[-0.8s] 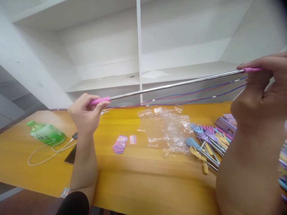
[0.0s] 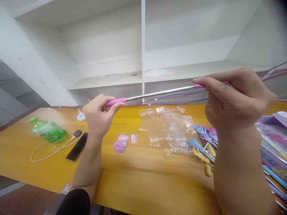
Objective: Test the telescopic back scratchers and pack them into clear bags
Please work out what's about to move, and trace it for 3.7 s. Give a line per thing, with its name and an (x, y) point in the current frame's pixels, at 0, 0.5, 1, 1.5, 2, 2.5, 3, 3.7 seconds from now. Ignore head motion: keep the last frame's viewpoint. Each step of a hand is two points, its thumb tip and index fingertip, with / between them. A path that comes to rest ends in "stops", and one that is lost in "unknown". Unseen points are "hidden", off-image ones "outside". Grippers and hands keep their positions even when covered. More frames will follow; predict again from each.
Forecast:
pink telescopic back scratcher: (160, 93) (149, 105) (147, 105) (142, 106) (146, 108) (145, 109) (145, 100) (145, 94)
left hand: (125, 102)/(120, 102) (136, 109)/(131, 107) (136, 108)/(131, 107) (133, 106)/(128, 105) (139, 111)/(141, 109) (140, 110)/(138, 110) (127, 102)/(127, 101) (112, 98)/(113, 97)
right hand: (215, 83)/(195, 81) (175, 104)/(161, 101) (170, 104)/(158, 105) (163, 106)/(155, 106) (162, 108)/(153, 109) (161, 110)/(153, 112) (178, 98)/(166, 101) (190, 90)/(182, 94)

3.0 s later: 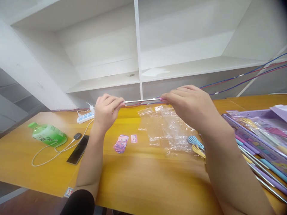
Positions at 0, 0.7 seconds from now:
pink telescopic back scratcher: (142, 100) (142, 94)
left hand: (124, 103)/(125, 102) (109, 99)/(110, 98)
right hand: (174, 97)/(163, 100) (185, 89)/(178, 93)

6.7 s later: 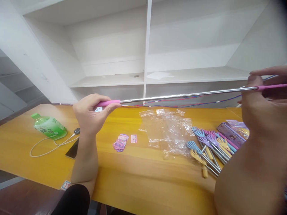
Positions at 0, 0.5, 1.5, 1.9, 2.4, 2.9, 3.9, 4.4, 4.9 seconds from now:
pink telescopic back scratcher: (189, 94) (175, 102) (163, 113) (160, 111) (153, 107) (147, 110) (154, 97) (149, 96) (171, 87)
left hand: (118, 102)/(113, 104) (135, 108)/(127, 110) (151, 116)/(147, 115) (152, 114)/(148, 113) (146, 111)/(142, 111) (144, 111)/(143, 111) (123, 100)/(125, 99) (117, 97)/(120, 97) (105, 94)/(110, 93)

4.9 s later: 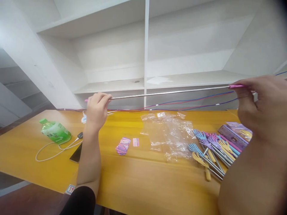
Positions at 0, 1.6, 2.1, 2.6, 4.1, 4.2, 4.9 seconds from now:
pink telescopic back scratcher: (170, 93) (180, 94) (194, 96) (176, 98) (170, 101) (170, 101) (154, 111)
left hand: (109, 100)/(113, 98) (111, 103)/(113, 104) (115, 101)/(108, 104) (129, 105)/(122, 107) (133, 109)/(125, 110) (132, 108)/(125, 110) (145, 114)/(138, 114)

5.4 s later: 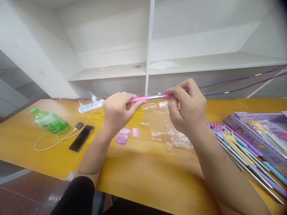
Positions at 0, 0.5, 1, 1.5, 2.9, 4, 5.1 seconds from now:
pink telescopic back scratcher: (155, 97) (157, 96) (148, 91) (144, 81) (164, 101) (165, 105) (163, 101)
clear plastic bag: hidden (156, 120) (155, 121) (153, 106) (151, 140) (149, 111) (143, 99)
left hand: (147, 101)/(137, 102) (145, 102)/(140, 106) (141, 99)/(139, 101) (138, 95)/(146, 89) (159, 108)/(161, 114) (155, 101)/(158, 104) (147, 96)/(146, 92)
right hand: (172, 98)/(162, 96) (174, 91)/(172, 80) (148, 123)/(152, 119) (157, 102)/(156, 105) (165, 102)/(164, 113) (165, 105)/(173, 117) (164, 101)/(166, 105)

